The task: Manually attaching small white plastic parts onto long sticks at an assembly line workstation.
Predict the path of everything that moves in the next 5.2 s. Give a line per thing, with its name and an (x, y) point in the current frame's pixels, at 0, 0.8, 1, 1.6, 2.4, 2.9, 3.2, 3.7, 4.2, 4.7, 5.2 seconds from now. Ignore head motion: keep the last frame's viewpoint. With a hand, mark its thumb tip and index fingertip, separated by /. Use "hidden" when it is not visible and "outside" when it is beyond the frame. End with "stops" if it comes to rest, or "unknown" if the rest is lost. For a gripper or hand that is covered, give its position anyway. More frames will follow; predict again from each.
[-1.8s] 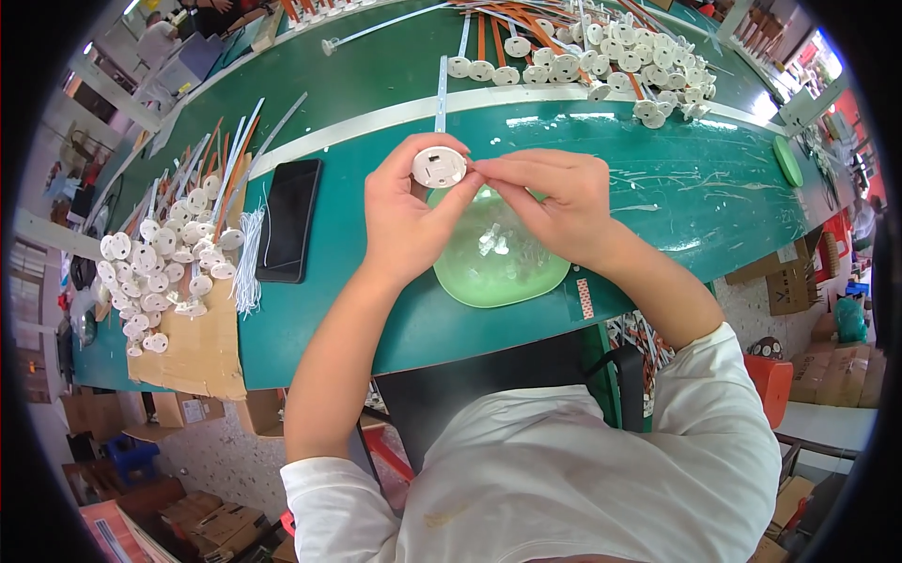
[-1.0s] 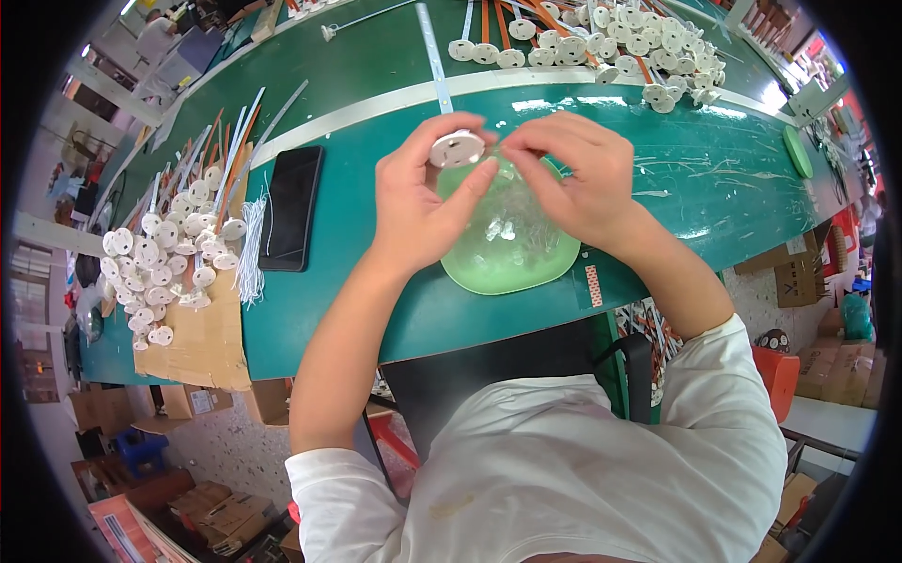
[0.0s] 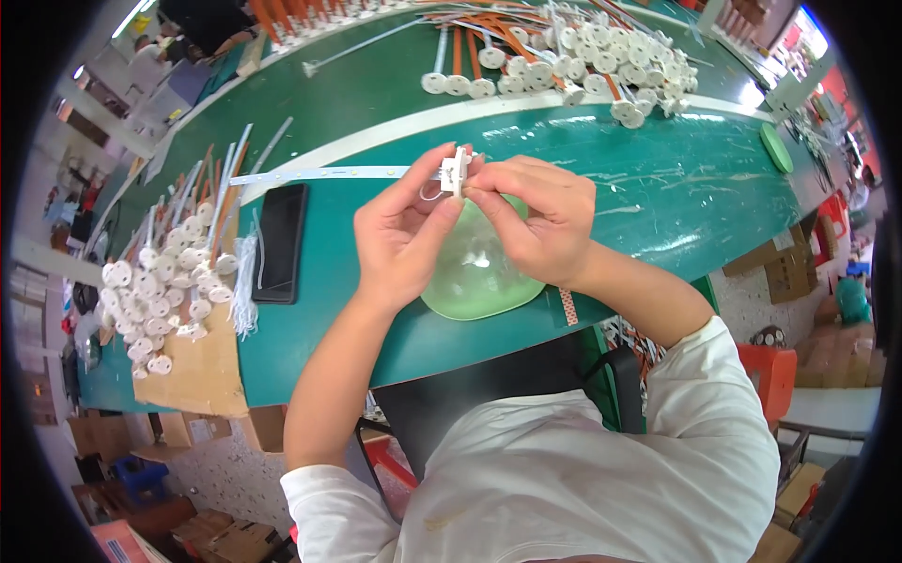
LED strip with round white base: (359, 173) (183, 192) (182, 198) (350, 177) (363, 217) (352, 231) (348, 240) (348, 226) (169, 163) (186, 198) hidden
left hand: (463, 200)/(456, 140) (268, 149)/(292, 141) (275, 149)/(302, 149) (462, 177)/(465, 173) (451, 193)/(449, 157) (450, 212)/(427, 160) (452, 216)/(428, 162) (450, 222)/(428, 161) (199, 196)/(189, 192) (197, 257)/(197, 230) (221, 267)/(210, 232)
right hand: (483, 188)/(480, 177) (484, 166)/(477, 159) (486, 171)/(480, 162) (485, 188)/(473, 185) (492, 189)/(484, 184) (497, 188)/(488, 183) (491, 196)/(483, 189) (483, 203)/(475, 196) (480, 162)/(472, 154) (507, 143)/(500, 134) (376, 66)/(382, 53)

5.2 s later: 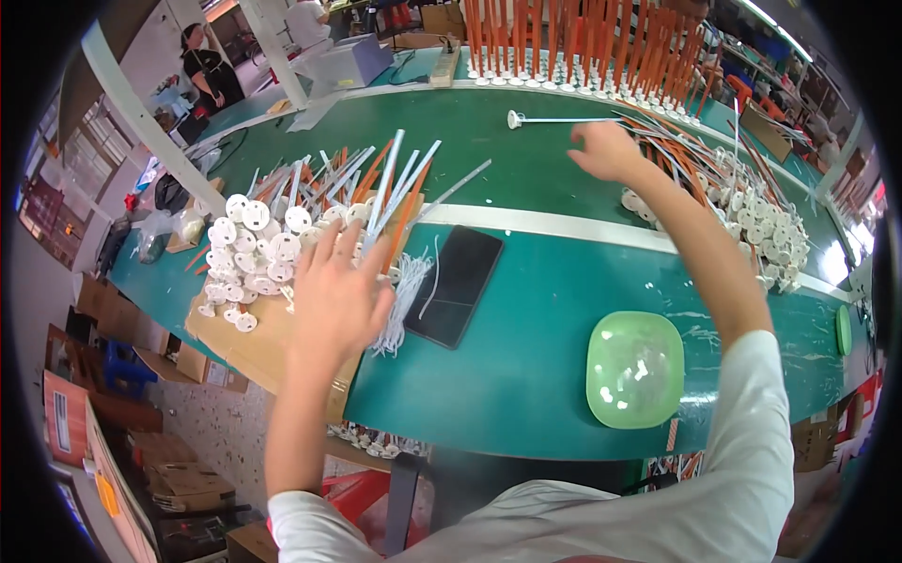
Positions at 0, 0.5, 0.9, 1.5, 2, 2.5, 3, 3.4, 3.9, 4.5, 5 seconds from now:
LED strip with round white base: (557, 121) (546, 104) (604, 177) (659, 228) (636, 215) (595, 224) (603, 237) (621, 245) (620, 256) (623, 258) (628, 252)
left hand: (376, 281)/(379, 239) (413, 301)/(412, 271) (622, 282)/(644, 216) (646, 331)/(669, 281) (642, 311)/(659, 275) (633, 297)/(641, 276) (638, 312)/(645, 288) (641, 333)/(648, 299) (633, 327)/(639, 298) (633, 327)/(635, 304) (643, 320)/(650, 280)
right hand: (574, 153)/(580, 142) (509, 130)/(515, 121) (635, 269)/(629, 240) (661, 325)/(658, 307) (653, 320)/(657, 296) (633, 383)/(629, 376) (634, 359)/(632, 351) (648, 327)/(644, 323) (648, 327)/(644, 323) (652, 324)/(648, 322) (666, 316)/(665, 311)

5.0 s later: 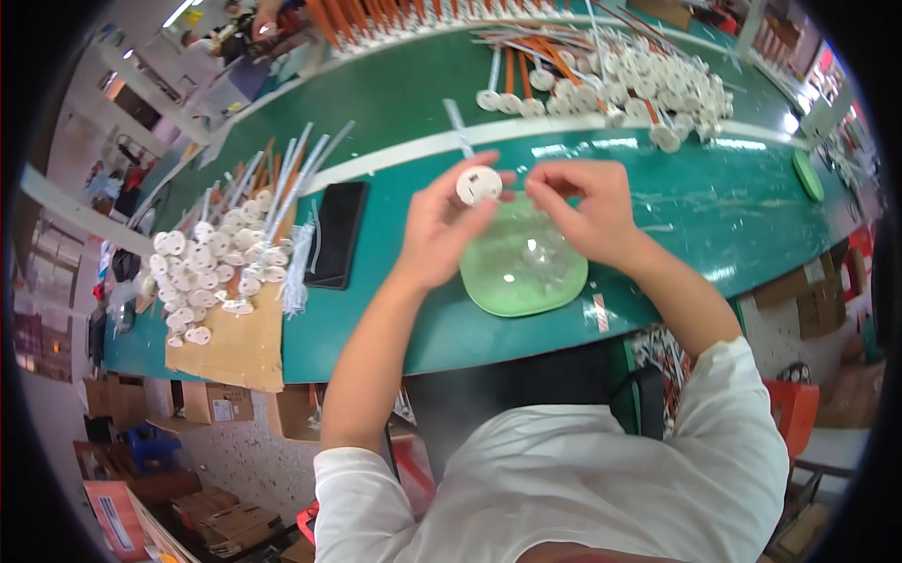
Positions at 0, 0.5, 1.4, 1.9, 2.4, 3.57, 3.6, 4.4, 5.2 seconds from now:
LED strip with round white base: (465, 145) (427, 169) (449, 160) (308, 164) hidden hidden hidden hidden hidden
LED strip with round white base: hidden (389, 86) (389, 86) (389, 86) (384, 89) (467, 118) (468, 119) (483, 155) (474, 162)
left hand: (495, 201)/(498, 162) (507, 209)/(508, 157) (497, 239)/(508, 215) (319, 208)/(321, 197) (297, 244)/(289, 223) (507, 162)/(517, 149) (509, 167)/(518, 151) (517, 222)/(531, 183) (523, 217)/(526, 184)
right hand: (531, 191)/(530, 186) (533, 205)/(531, 198) (544, 178)/(548, 173) (497, 125)/(500, 121) (405, 90)/(414, 82) (551, 130)/(547, 114) (545, 146)/(542, 130) (530, 216)/(527, 199) (528, 207)/(520, 193)

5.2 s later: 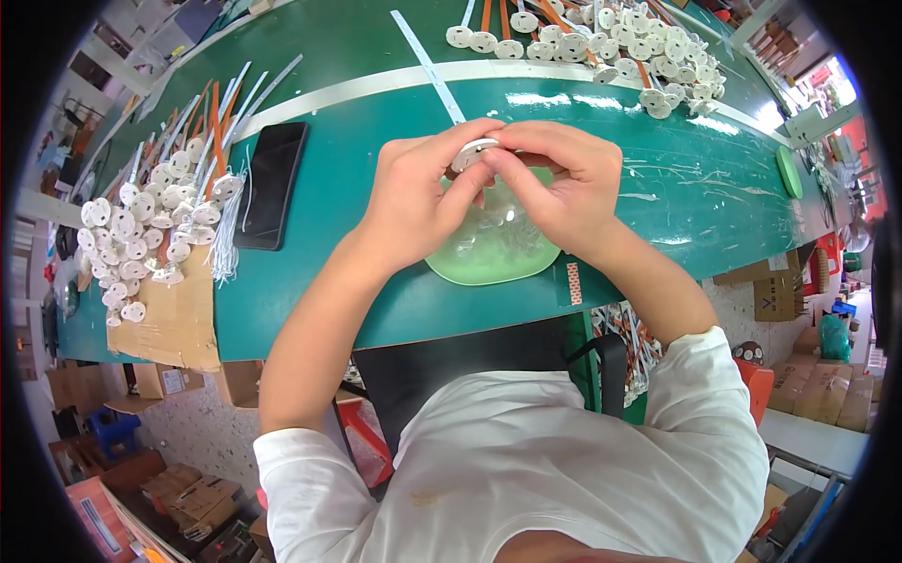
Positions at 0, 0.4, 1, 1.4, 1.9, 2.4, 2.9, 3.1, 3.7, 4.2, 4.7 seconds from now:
LED strip with round white base: (441, 89) (407, 73) (397, 51) (420, 62) (433, 74) (405, 76) (402, 104) (379, 83) (149, 157) hidden hidden
left hand: (494, 163)/(500, 124) (460, 130)/(468, 89) (457, 144)/(452, 44) (470, 162)/(495, 127) (480, 164)/(479, 134) (459, 130)/(474, 65) (487, 163)/(498, 100) (473, 151)/(487, 100) (165, 210)/(180, 182) (388, 92)/(397, 107) (411, 103)/(415, 105)
right hand: (501, 151)/(493, 134) (478, 218)/(459, 185) (484, 229)/(477, 223) (500, 189)/(499, 179) (508, 163)/(506, 151) (521, 146)/(516, 137) (510, 155)/(509, 146) (500, 146)/(500, 128) (501, 134)/(506, 129) (536, 59)/(539, 51) (568, 52)/(561, 37)

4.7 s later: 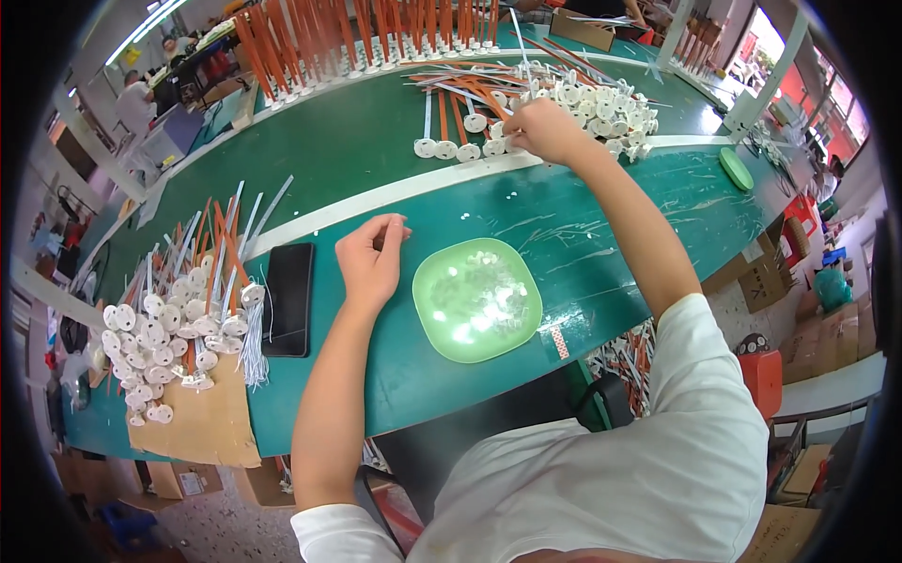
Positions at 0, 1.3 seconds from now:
LED strip with round white base: (496, 108) (426, 201)
left hand: (396, 220)/(399, 220) (461, 267)/(468, 227)
right hand: (516, 145)/(508, 131) (474, 252)/(469, 238)

